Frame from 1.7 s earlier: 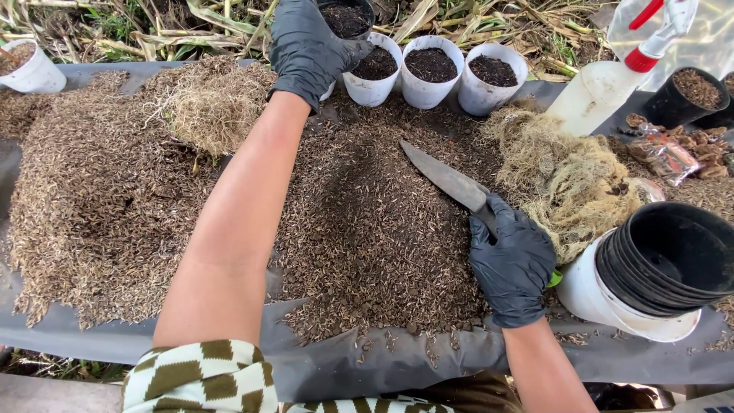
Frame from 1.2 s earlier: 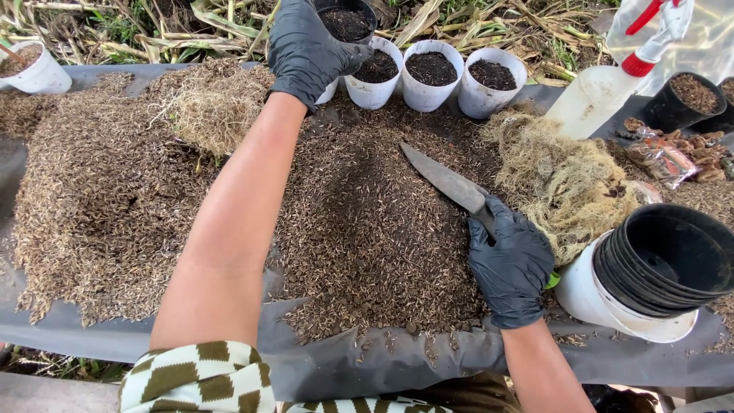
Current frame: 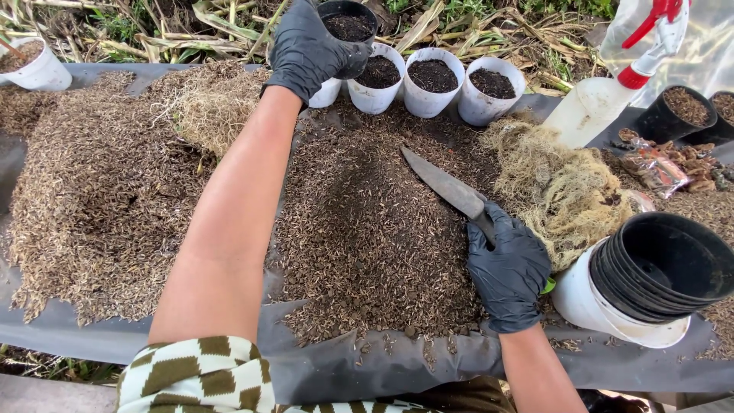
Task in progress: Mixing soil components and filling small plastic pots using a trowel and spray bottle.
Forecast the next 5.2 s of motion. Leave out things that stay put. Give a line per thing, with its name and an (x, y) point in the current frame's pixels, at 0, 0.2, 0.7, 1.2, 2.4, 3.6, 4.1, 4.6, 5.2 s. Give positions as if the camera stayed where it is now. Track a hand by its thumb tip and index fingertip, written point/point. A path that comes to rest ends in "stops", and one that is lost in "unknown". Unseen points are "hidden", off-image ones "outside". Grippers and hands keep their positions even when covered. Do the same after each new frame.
black pot filled with soil: (347, 29) (352, 29) (354, 32) (354, 32) (345, 55) stops
garden trowel with green-tipped handle: (461, 196) (463, 196) (461, 195) (462, 196) (479, 176) (444, 225) (466, 278) (437, 235) (430, 323)
left hand: (368, 49)/(327, 28) (369, 56)/(335, 5) (370, 64)/outside (380, 52)/outside (357, 146)/(344, 135) (355, 174)/(356, 155) (337, 161)/(341, 152) (335, 166)/(361, 150) (319, 151)/(334, 133)
right hand: (471, 225)/(487, 201) (472, 225)/(486, 200) (472, 223)/(489, 201) (474, 224)/(489, 199) (480, 202)/(494, 203) (451, 255)/(468, 242) (491, 305)/(525, 304) (452, 254)/(475, 260) (457, 351)/(465, 328)

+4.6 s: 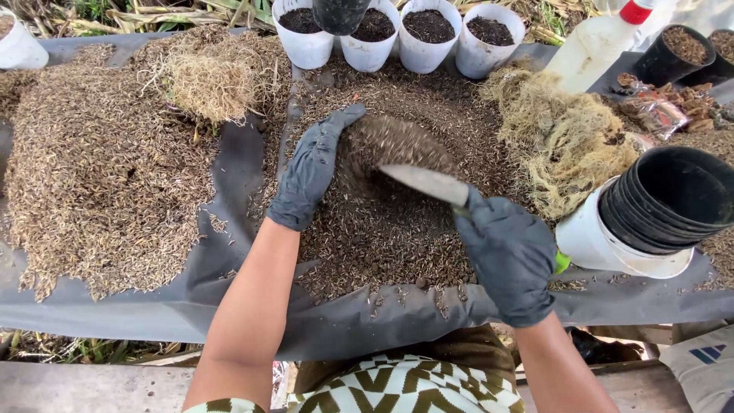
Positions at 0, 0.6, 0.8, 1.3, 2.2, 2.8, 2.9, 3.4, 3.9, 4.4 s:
garden trowel with green-tipped handle: (445, 188) (441, 279) (426, 229) (477, 153) (465, 121) (509, 117) (498, 103) (467, 116) (453, 118) (439, 160)
left hand: (337, 125)/(362, 107) (318, 112)/(332, 93) (320, 104)/(328, 84) (359, 145)/(354, 114) (349, 115)/(350, 100) (325, 89)/(316, 83) (335, 84)/(328, 73) (365, 102)/(359, 88) (371, 104)/(367, 85) (375, 129)/(353, 102)
right hand: (460, 207)/(483, 211) (468, 303)/(474, 280) (445, 252)/(472, 228) (485, 188)/(502, 191) (466, 153)/(479, 143) (512, 153)/(530, 149) (505, 134)/(522, 129) (464, 154)/(481, 145) (479, 161)/(494, 135) (490, 194)/(537, 170)

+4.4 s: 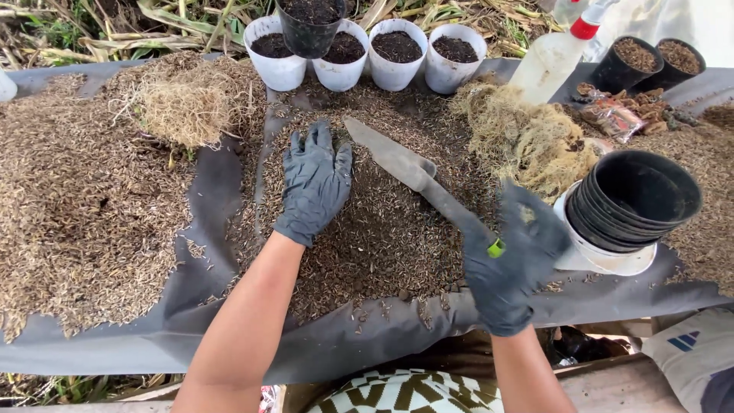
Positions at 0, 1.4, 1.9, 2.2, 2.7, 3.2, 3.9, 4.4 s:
empty black pot: hidden hidden (624, 198) (624, 201) (626, 197) (626, 192) (626, 197) (495, 139)
stack of black pots: (633, 201) (610, 204) (612, 218) (611, 222) (611, 219) (609, 220) (623, 218) (606, 207)
left hand: (349, 147)/(327, 122) (358, 135)/(315, 94) (644, 245)/(608, 137) (644, 242)/(593, 175) (637, 222)/(632, 180) (639, 218)/(576, 182) (641, 223)/(630, 207) (494, 177)/(490, 169)
right hand: (460, 205)/(501, 181) (546, 210)/(623, 207) (546, 226)/(626, 191) (547, 226)/(634, 189) (557, 226)/(626, 177) (562, 229)/(674, 188) (681, 210)/(643, 175) (572, 235)/(707, 209)

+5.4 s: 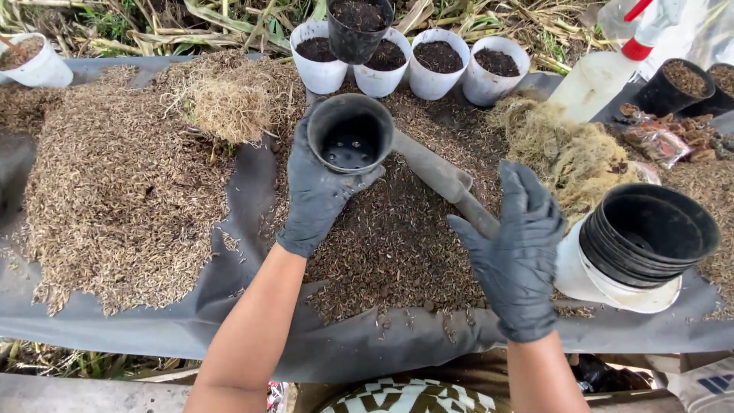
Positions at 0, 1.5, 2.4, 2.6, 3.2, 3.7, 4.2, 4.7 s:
garden trowel with green-tipped handle: (447, 181) (480, 160) (480, 180) (479, 193) (471, 173) (463, 133) (467, 113) (460, 131)
empty black pot: (351, 135) (330, 135) (328, 135) (328, 136) (329, 139) (317, 135) (319, 135) (327, 135)
left hand: (380, 177)/(329, 108) (366, 160)/(295, 112) (364, 163)/(297, 113) (364, 164)/(299, 115) (364, 165)/(301, 117) (363, 157)/(299, 110) (359, 155)/(294, 111) (364, 163)/(299, 112)
right hand: (444, 222)/(497, 166) (492, 201)/(504, 180) (499, 216)/(512, 191) (497, 231)/(514, 210) (486, 205)/(506, 221) (477, 152)/(489, 166) (490, 148)/(496, 133) (481, 160)/(495, 156)

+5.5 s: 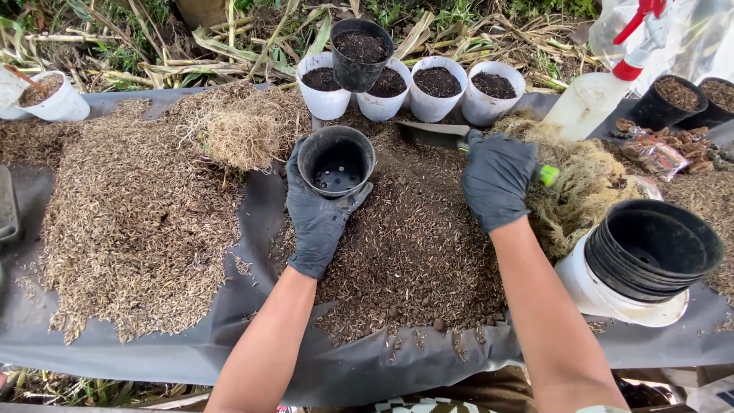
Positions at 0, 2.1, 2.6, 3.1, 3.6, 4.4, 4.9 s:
garden trowel with green-tipped handle: (447, 135) (483, 203) (472, 199) hidden hidden hidden hidden
empty black pot: (336, 163) (342, 166) (421, 102) (424, 109) (439, 60) (423, 61) (425, 60)
left hand: (365, 189)/(310, 142) (377, 187)/(318, 143) (445, 128)/(405, 83) (443, 117)/(407, 88) (418, 137)/(395, 115) (408, 144)/(391, 120) (410, 140)/(390, 121)
right hand: (479, 160)/(489, 154) (562, 244)/(551, 239) (501, 240)/(504, 233) (414, 151)/(461, 74) (423, 93)/(443, 80) (413, 90)/(431, 72) (418, 87)/(435, 55)

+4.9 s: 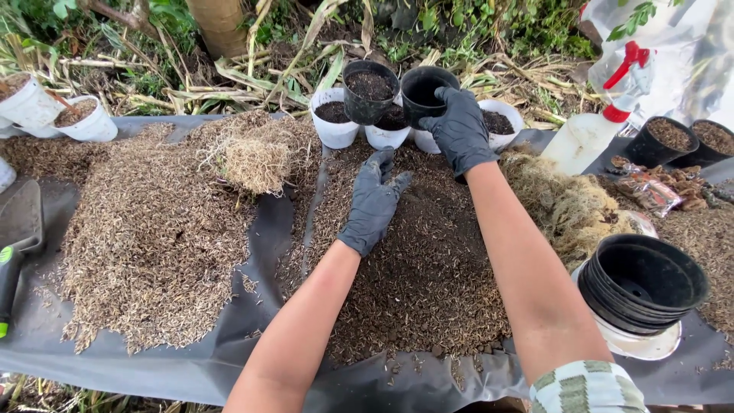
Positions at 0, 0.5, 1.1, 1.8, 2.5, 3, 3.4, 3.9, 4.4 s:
garden trowel with green-tipped handle: hidden hidden hidden hidden (494, 230) (494, 230) (494, 230) (498, 221) (488, 187)
empty black pot: (428, 95) (427, 96) (427, 96) (429, 96) (431, 99) (407, 147) (382, 140) (366, 158) (357, 162)
left hand: (412, 168)/(394, 149) (411, 168)/(393, 149) (411, 170)/(395, 151) (409, 171)/(394, 151) (417, 169)/(392, 140) (416, 180)/(384, 131) (411, 172)/(366, 124) (388, 185)/(348, 140) (349, 175)/(328, 152)
right hand: (421, 119)/(438, 91) (422, 118)/(441, 80) (425, 117)/(444, 78) (436, 115)/(440, 102) (441, 121)/(442, 111) (430, 191)/(434, 152) (503, 300)/(518, 260) (513, 280)/(533, 261) (512, 222)/(518, 212)

